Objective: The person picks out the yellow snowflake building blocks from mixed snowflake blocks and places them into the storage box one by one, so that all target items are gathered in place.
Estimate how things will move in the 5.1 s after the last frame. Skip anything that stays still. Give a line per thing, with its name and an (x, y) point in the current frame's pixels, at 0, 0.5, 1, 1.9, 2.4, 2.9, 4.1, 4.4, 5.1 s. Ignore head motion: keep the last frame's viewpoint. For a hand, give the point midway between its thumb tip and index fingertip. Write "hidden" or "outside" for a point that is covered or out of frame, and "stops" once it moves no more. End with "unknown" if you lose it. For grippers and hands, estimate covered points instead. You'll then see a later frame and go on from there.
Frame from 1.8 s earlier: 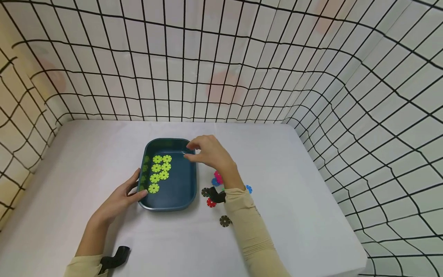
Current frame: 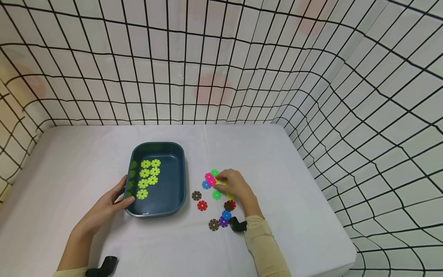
yellow snowflake block: (219, 182) (219, 181) (219, 181) (220, 180) (218, 177) (205, 171) (169, 158) (165, 156) (157, 155)
right hand: (219, 183) (219, 182) (219, 182) (220, 182) (219, 178) (206, 172) (170, 160) (165, 157) (163, 157)

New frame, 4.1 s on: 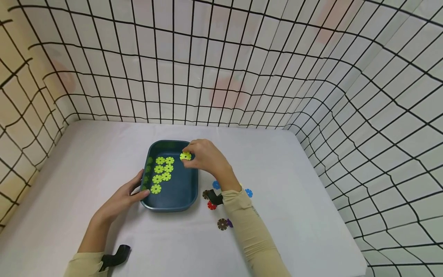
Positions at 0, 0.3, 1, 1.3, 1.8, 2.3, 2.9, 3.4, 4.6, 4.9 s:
yellow snowflake block: (186, 156) (181, 154) (174, 153) (175, 155) (177, 158) (179, 161) stops
right hand: (186, 158) (182, 155) (179, 155) (178, 159) (177, 162) (179, 156) (204, 155) (236, 175) (242, 187) (242, 186)

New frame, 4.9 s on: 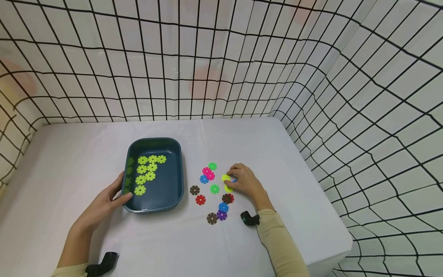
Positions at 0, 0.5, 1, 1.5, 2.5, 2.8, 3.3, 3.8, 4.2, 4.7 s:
yellow snowflake block: (226, 178) (226, 178) (227, 178) (226, 176) (198, 162) (186, 156) (165, 150) (153, 148) (150, 153) (156, 160)
right hand: (229, 179) (229, 179) (230, 178) (229, 176) (201, 164) (189, 158) (168, 151) (156, 150) (153, 154) (161, 162)

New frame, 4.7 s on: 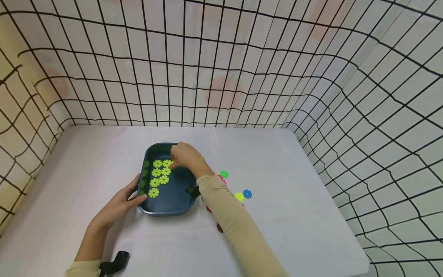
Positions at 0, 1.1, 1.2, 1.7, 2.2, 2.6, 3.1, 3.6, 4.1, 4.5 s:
yellow snowflake block: (171, 164) (175, 174) stops
right hand: (176, 166) (174, 170) (174, 170) (175, 169) (180, 164) (202, 167) (227, 182) (240, 193) (242, 195) (243, 196)

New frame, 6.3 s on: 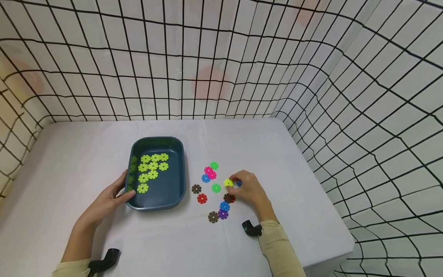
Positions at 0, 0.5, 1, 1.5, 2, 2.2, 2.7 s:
yellow snowflake block: (228, 183) (213, 175) (191, 166) (169, 157) (154, 153) (153, 157) hidden
right hand: (231, 184) (217, 176) (196, 167) (173, 158) (159, 154) (158, 158) unknown

